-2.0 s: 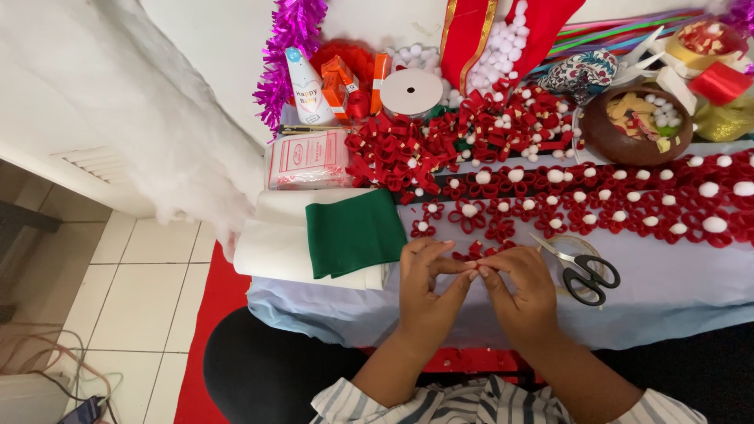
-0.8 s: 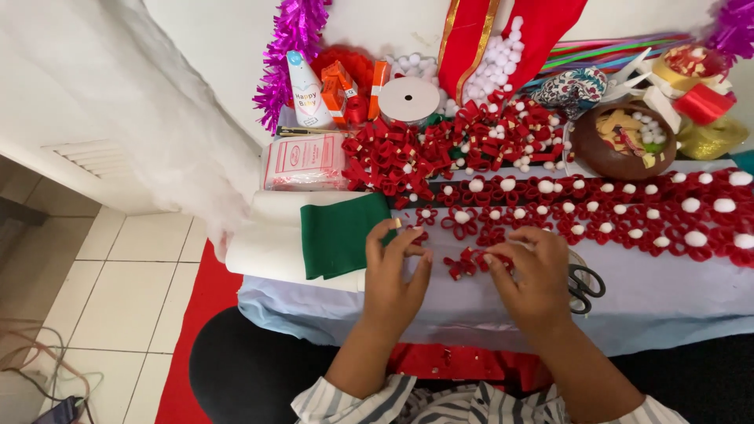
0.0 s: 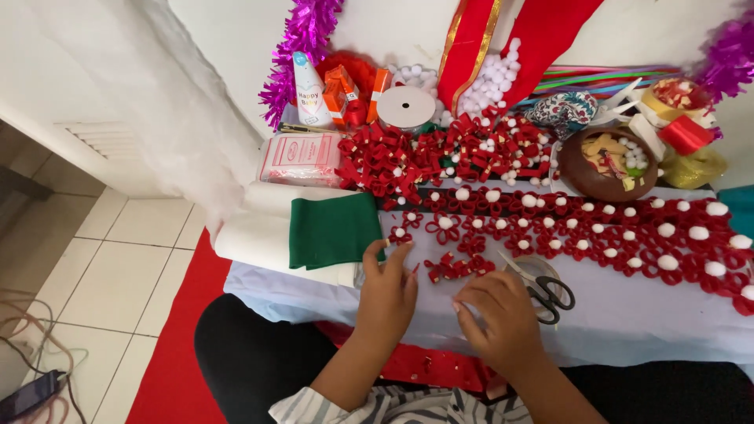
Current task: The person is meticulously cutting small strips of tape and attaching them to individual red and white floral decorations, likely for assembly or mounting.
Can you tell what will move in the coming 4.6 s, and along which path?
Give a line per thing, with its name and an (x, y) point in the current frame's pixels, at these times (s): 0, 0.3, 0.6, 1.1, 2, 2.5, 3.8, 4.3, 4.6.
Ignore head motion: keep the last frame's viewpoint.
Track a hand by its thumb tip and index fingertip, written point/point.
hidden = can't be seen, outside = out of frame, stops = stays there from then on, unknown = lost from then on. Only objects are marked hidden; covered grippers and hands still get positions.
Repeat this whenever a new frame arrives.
small red ribbon piece: (415, 270) (464, 303) (469, 297) (508, 292) (484, 290) (483, 290) (480, 284) stops
left hand: (412, 281)/(409, 245) (454, 313)/(452, 267) (460, 306)/(448, 263) (494, 302)/(485, 262) (480, 294)/(466, 255) (478, 293)/(463, 253) (474, 286)/(465, 255) (475, 290)/(464, 255) (479, 298)/(461, 255)
right hand: (457, 307)/(460, 299) (470, 313)/(474, 281) (470, 309)/(474, 277) (517, 298)/(531, 266) (486, 296)/(510, 264) (479, 297)/(503, 257) (488, 291)/(504, 257) (487, 299)/(500, 269) (485, 297)/(501, 267)

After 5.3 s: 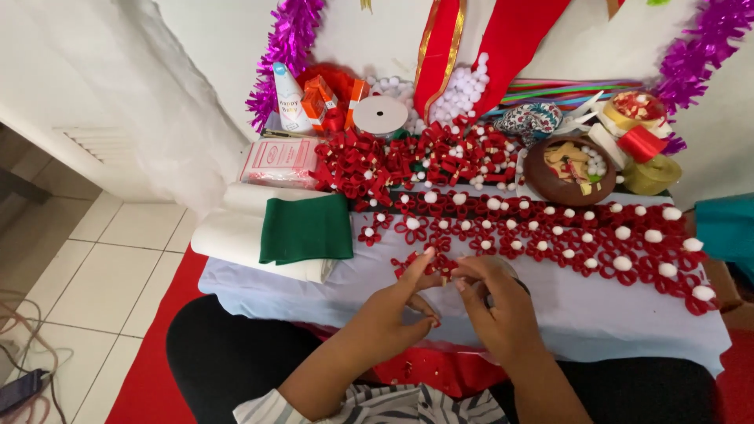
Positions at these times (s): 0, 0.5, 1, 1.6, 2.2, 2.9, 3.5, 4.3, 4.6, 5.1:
small red ribbon piece: (451, 278) (441, 288) (430, 299) (432, 293) (432, 295) (427, 287) (433, 288) stops
left hand: (426, 331)/(429, 250) (428, 333)/(439, 258) (424, 304)/(428, 263) (426, 302)/(426, 271) (430, 302)/(426, 274) (424, 296)/(412, 256) (431, 297)/(420, 262) stops
right hand: (460, 288)/(461, 263) (452, 301)/(441, 280) (448, 306)/(452, 275) (442, 307)/(456, 271) (439, 306)/(464, 269) (451, 300)/(471, 267) (447, 300)/(473, 266) (448, 299)/(471, 270) (449, 298)/(470, 270) (445, 295)/(458, 277)

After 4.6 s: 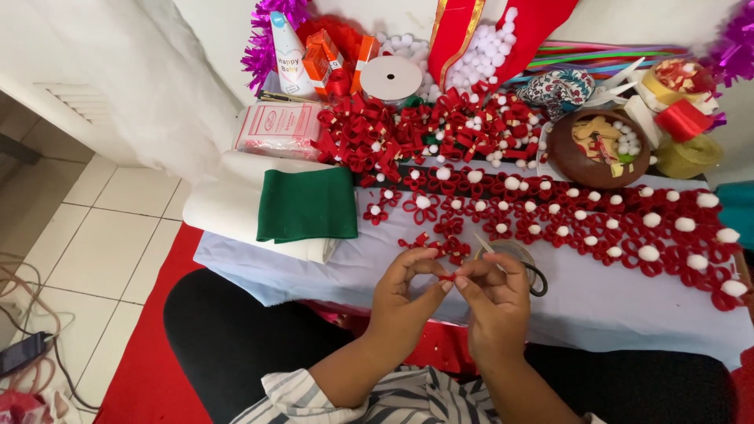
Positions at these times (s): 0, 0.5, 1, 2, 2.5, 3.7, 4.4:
small red ribbon piece: (448, 278) (448, 279) (449, 281) (445, 272) (442, 275) (399, 250) (407, 249)
left hand: (447, 290)/(437, 252) (445, 290)/(435, 253) (447, 291)/(434, 255) (438, 283)/(423, 246) (437, 287)/(426, 250) (396, 259)/(393, 235) (405, 256)/(408, 237)
right hand: (462, 286)/(486, 257) (458, 282)/(473, 264) (456, 284)/(454, 275) (454, 287)/(455, 272) (447, 284)/(451, 278) (473, 289)/(481, 268) (485, 284)/(496, 248)

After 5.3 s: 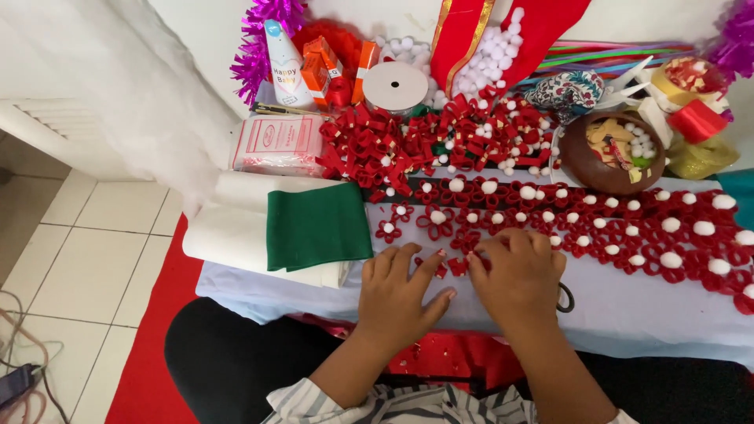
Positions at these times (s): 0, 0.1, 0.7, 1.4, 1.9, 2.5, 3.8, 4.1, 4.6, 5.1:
black-handled scissors: (562, 297) (562, 297) (562, 297) (523, 281) (567, 284) (604, 291) (588, 290) stops
small red ribbon flower piece: (458, 266) (458, 266) (460, 266) (468, 270) (468, 270) (468, 270) (432, 265) (435, 266) (439, 273) (435, 267)
left hand: (451, 287)/(442, 252) (451, 289)/(441, 249) (448, 288)/(440, 251) (447, 291)/(442, 254) (450, 297)/(440, 253) (449, 299)/(442, 255) (407, 269)/(414, 254) (409, 277)/(416, 266) (419, 292)/(426, 261) (416, 286)/(422, 265)
right hand: (471, 252)/(482, 249) (477, 257)/(482, 248) (469, 267)/(480, 263) (513, 289)/(516, 262) (553, 291)/(542, 260) (593, 299)/(580, 284) (434, 286)/(438, 275) (436, 286)/(441, 278) (443, 287)/(440, 279) (449, 273)/(445, 262)

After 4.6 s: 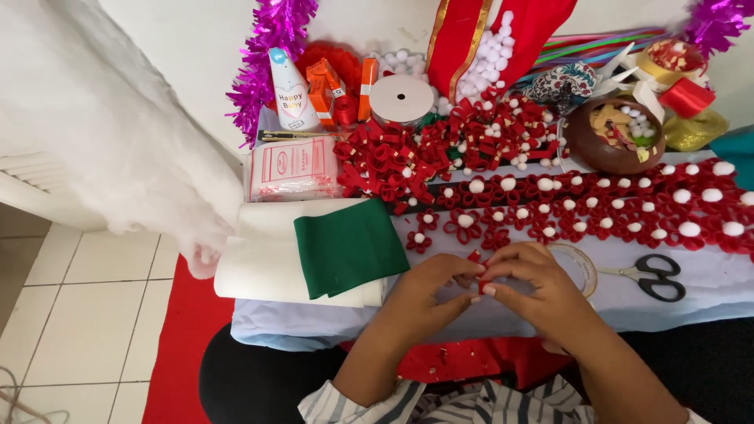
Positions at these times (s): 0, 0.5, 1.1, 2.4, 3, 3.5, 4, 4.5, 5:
small red ribbon flower piece: (482, 279) (477, 274) (471, 281) (462, 286) (458, 283) (455, 283) stops
left hand: (474, 303)/(477, 271) (470, 297)/(474, 275) (471, 295)/(465, 277) (443, 282)/(448, 272) (446, 284)/(452, 268) (441, 282)/(451, 265) (438, 285)/(449, 266) (440, 286)/(449, 271) (442, 283)/(453, 280)
right hand: (491, 293)/(484, 285) (496, 278)/(489, 267) (483, 290)/(476, 286) (467, 297)/(470, 281) (481, 299)/(459, 278) (469, 282)/(459, 278) (464, 276)/(458, 272) (466, 284)/(458, 271) (465, 275)/(455, 261)

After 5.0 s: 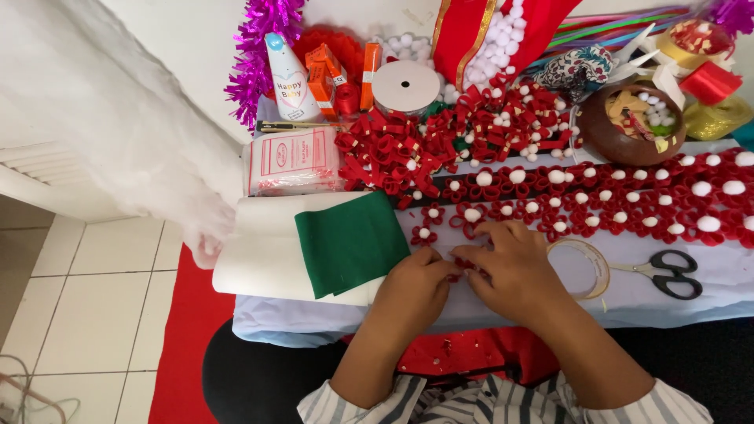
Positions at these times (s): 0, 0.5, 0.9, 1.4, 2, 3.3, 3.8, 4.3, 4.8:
left hand: (445, 276)/(457, 273) (445, 273)/(458, 272) (444, 274)/(457, 272) (445, 272)/(457, 271) (448, 276)/(458, 269) (448, 264)/(460, 246) (454, 265)/(458, 232) (462, 267)/(454, 234) (452, 266)/(465, 252)
right hand: (469, 268)/(459, 253) (470, 262)/(458, 256) (471, 266)/(468, 258) (474, 272)/(481, 273) (471, 282)/(470, 265) (463, 261)/(469, 258) (468, 252)/(473, 232) (469, 260)/(478, 240) (466, 275)/(472, 265)

